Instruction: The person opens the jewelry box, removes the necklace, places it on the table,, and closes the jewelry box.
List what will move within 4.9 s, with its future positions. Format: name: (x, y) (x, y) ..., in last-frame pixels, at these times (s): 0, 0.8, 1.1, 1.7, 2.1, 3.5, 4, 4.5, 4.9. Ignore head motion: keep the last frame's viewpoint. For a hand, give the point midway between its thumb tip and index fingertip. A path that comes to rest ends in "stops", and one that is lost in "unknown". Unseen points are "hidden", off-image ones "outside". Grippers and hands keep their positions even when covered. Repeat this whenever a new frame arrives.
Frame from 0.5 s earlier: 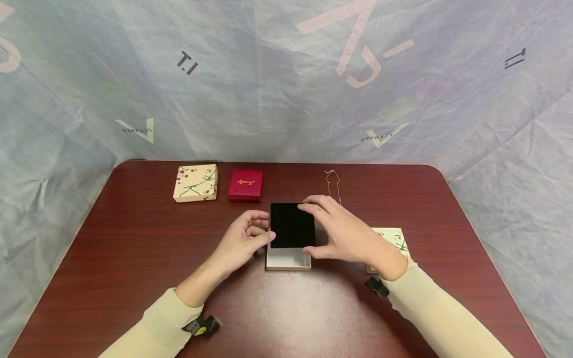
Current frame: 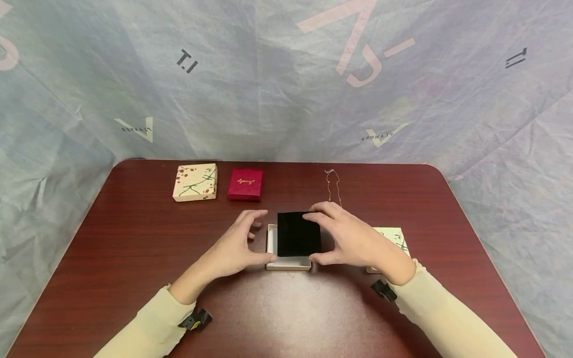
black square jewelry pad: (299, 234) (300, 244) (295, 245) (288, 246) stops
right hand: (308, 237) (307, 248) (303, 248) (295, 251) (295, 254) (296, 249) (322, 240) (354, 243) (373, 248)

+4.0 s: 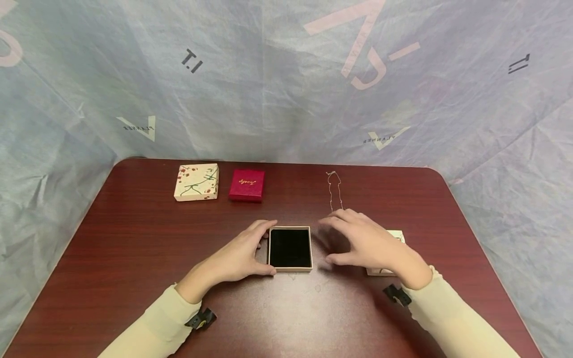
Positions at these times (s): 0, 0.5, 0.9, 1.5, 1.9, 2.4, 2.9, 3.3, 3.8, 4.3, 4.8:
cream floral box lid: (388, 249) (388, 249) (388, 249) (386, 251) (386, 251) (380, 246) (358, 238) (336, 236) (312, 235) (293, 240) (288, 243)
right hand: (324, 242) (355, 245) (375, 251) (387, 252) (388, 253) (380, 247) (359, 240) (338, 238) (314, 237) (298, 242) (292, 243)

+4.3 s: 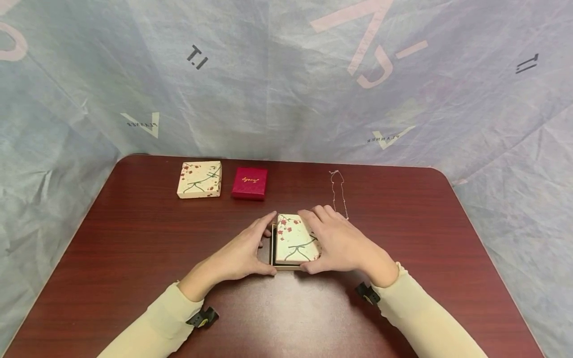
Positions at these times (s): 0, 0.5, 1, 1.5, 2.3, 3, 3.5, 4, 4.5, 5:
cream jewelry box base: (292, 251) (292, 251) (292, 251) (292, 251) (292, 251) (292, 251) (295, 252) (295, 250) (301, 233) (305, 214)
cream floral box lid: (298, 239) (293, 242) (292, 243) (293, 244) (294, 246) (294, 248) (294, 247) (294, 245) (301, 228) (304, 209)
right hand: (301, 241) (295, 242) (293, 244) (294, 246) (294, 249) (300, 250) (300, 250) (301, 248) (308, 231) (311, 212)

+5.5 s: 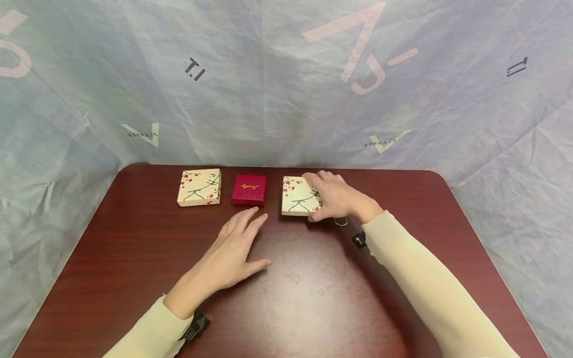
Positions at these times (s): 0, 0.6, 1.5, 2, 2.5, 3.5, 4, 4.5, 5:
left hand: (269, 239) (265, 242) (264, 240) (259, 225) (254, 209) (249, 188) stops
right hand: (307, 198) (305, 191) (302, 189) (310, 196) (318, 228) (320, 264) (321, 265) (322, 262) (322, 256)

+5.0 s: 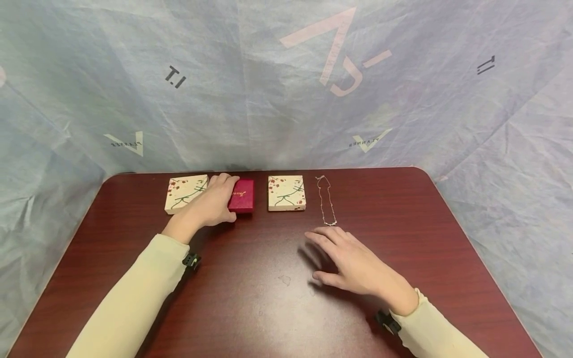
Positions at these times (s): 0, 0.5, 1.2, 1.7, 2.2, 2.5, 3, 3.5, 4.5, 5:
red jewelry box with gold lettering: (238, 195) (241, 201) (255, 216) (267, 227) (279, 237) (283, 238) stops
left hand: (236, 196) (238, 202) (251, 216) (264, 228) (275, 237) (277, 239) stops
right hand: (310, 256) (308, 247) (300, 237) (292, 235) (290, 237) (290, 239) (293, 243) (296, 240) (290, 240) (288, 241)

